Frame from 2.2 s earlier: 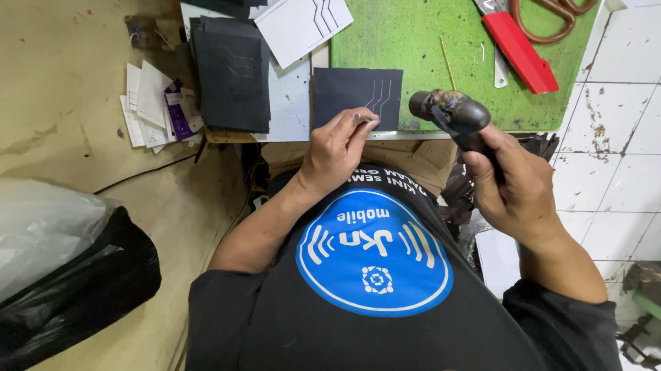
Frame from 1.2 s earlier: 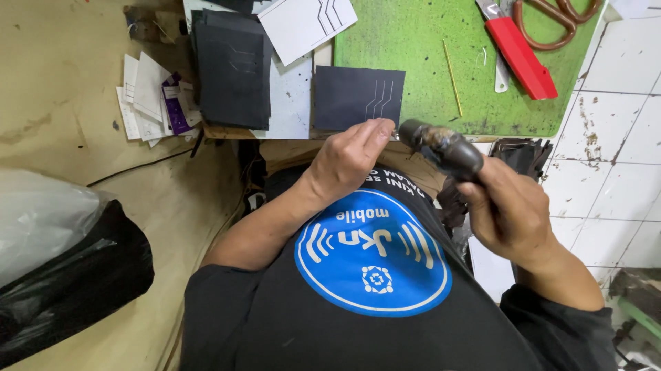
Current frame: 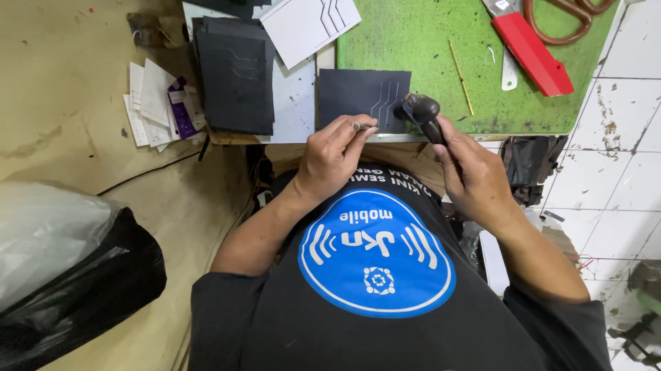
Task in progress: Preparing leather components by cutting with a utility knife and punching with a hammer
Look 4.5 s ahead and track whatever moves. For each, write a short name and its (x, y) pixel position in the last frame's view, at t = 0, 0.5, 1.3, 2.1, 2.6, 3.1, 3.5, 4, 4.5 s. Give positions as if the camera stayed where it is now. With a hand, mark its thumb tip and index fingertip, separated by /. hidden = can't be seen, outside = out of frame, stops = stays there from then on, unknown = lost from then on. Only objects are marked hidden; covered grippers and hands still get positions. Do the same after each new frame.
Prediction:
ball-peen hammer with dark handle: (435, 131) (435, 130) (434, 132) (445, 178) (430, 132) (431, 129) (430, 128) (452, 194) (432, 168)
thin metal punch: (362, 127) (363, 127) (377, 132) (360, 131) (350, 130) (356, 128) (359, 129) (378, 138) hidden
left hand: (372, 130)/(376, 125) (372, 128)/(378, 125) (376, 131)/(383, 129) (383, 140)/(386, 127) (359, 133)/(363, 129) (363, 130)/(369, 126) (366, 129)/(371, 127) (370, 134)/(379, 129) (372, 137)/(379, 131)
right hand: (436, 145)/(435, 113) (438, 146)/(435, 112) (436, 148)/(434, 115) (457, 185)/(450, 151) (434, 145)/(431, 114) (434, 145)/(432, 112) (433, 142)/(430, 110) (446, 197)/(443, 165) (445, 176)/(432, 138)

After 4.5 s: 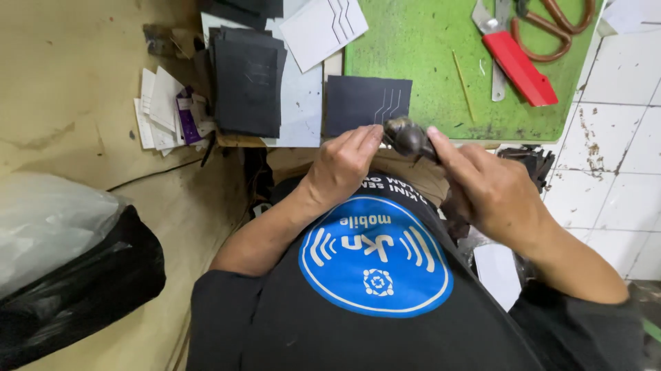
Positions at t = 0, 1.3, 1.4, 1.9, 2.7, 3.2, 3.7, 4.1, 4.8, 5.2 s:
ball-peen hammer with dark handle: (436, 160) (445, 57) (445, 57) (445, 57) (442, 59) (442, 59) (452, 63) (423, 165) (428, 115) (419, 117)
thin metal punch: hidden (327, 105) (327, 105) (327, 107) (348, 115) (352, 120) (377, 135) (358, 129) (317, 114) (347, 124)
black leather piece with zigzag lines: (368, 106) (427, 96) (411, 103) (383, 98) stops
left hand: (377, 135)/(383, 129) (350, 107)/(360, 95) (303, 96)/(319, 86) (333, 113)/(334, 106) (358, 122)/(359, 110) (361, 128)/(362, 115) (371, 137)/(377, 123) (377, 136)/(376, 123) (327, 120)/(333, 113) (358, 125)/(362, 120)
right hand: (447, 169)/(435, 132) (424, 123)/(421, 133) (428, 110)/(418, 100) (404, 115)/(390, 99) (436, 92)/(448, 64) (437, 90)/(450, 62) (451, 80)/(459, 49) (428, 170)/(424, 134) (430, 128)/(431, 100) (422, 132)/(421, 101)

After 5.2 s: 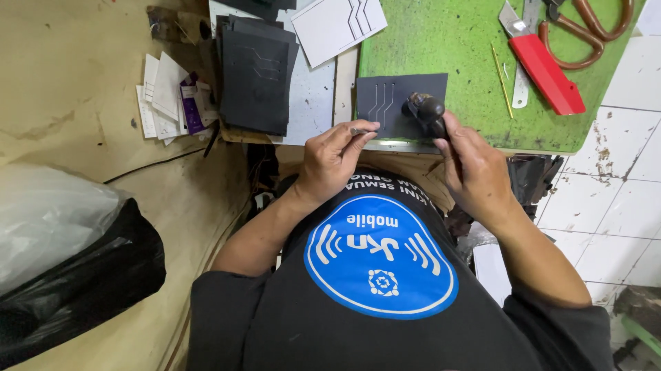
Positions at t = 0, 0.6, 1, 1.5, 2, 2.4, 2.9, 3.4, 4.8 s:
ball-peen hammer with dark handle: (439, 130) (440, 130) (438, 130) (457, 186) (441, 177) (440, 129) (435, 129) (435, 129) (435, 172)
thin metal punch: (362, 131) (359, 129) (364, 132) (386, 139) (358, 133) (335, 129) (354, 133) (355, 132) hidden
left hand: (372, 133)/(378, 128) (370, 131)/(375, 126) (372, 133)/(378, 128) (379, 138)/(388, 132) (386, 141)/(386, 129) (343, 133)/(345, 127) (364, 134)/(369, 130) (365, 133)/(370, 129) (370, 140)/(374, 131)
right hand: (439, 143)/(440, 111) (439, 143)/(440, 111) (439, 143)/(440, 112) (452, 190)/(453, 155) (450, 180)/(442, 150) (444, 140)/(444, 110) (438, 143)/(436, 110) (438, 143)/(436, 110) (452, 173)/(435, 141)

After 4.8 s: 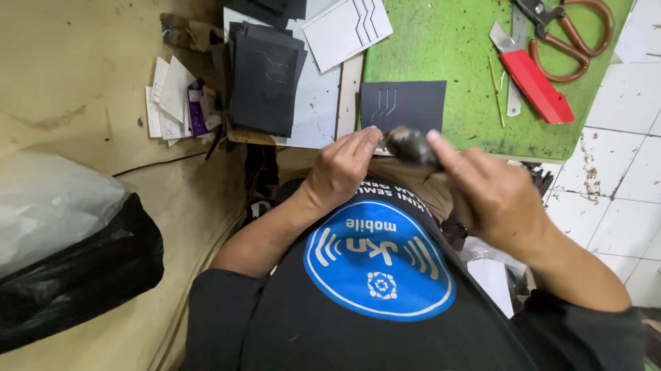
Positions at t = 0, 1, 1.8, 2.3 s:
ball-peen hammer with dark handle: (437, 167) (483, 40) stops
thin metal punch: hidden (343, 89) (347, 80) (350, 73)
black leather piece with zigzag lines: (403, 111) (397, 114) (410, 77) (392, 112)
left hand: (374, 140)/(378, 131) (336, 107)/(327, 110) (386, 97)/(363, 62) (359, 103)/(362, 95)
right hand: (453, 169)/(437, 137) (407, 107)/(415, 84) (474, 73)/(498, 41) (509, 77)/(531, 55)

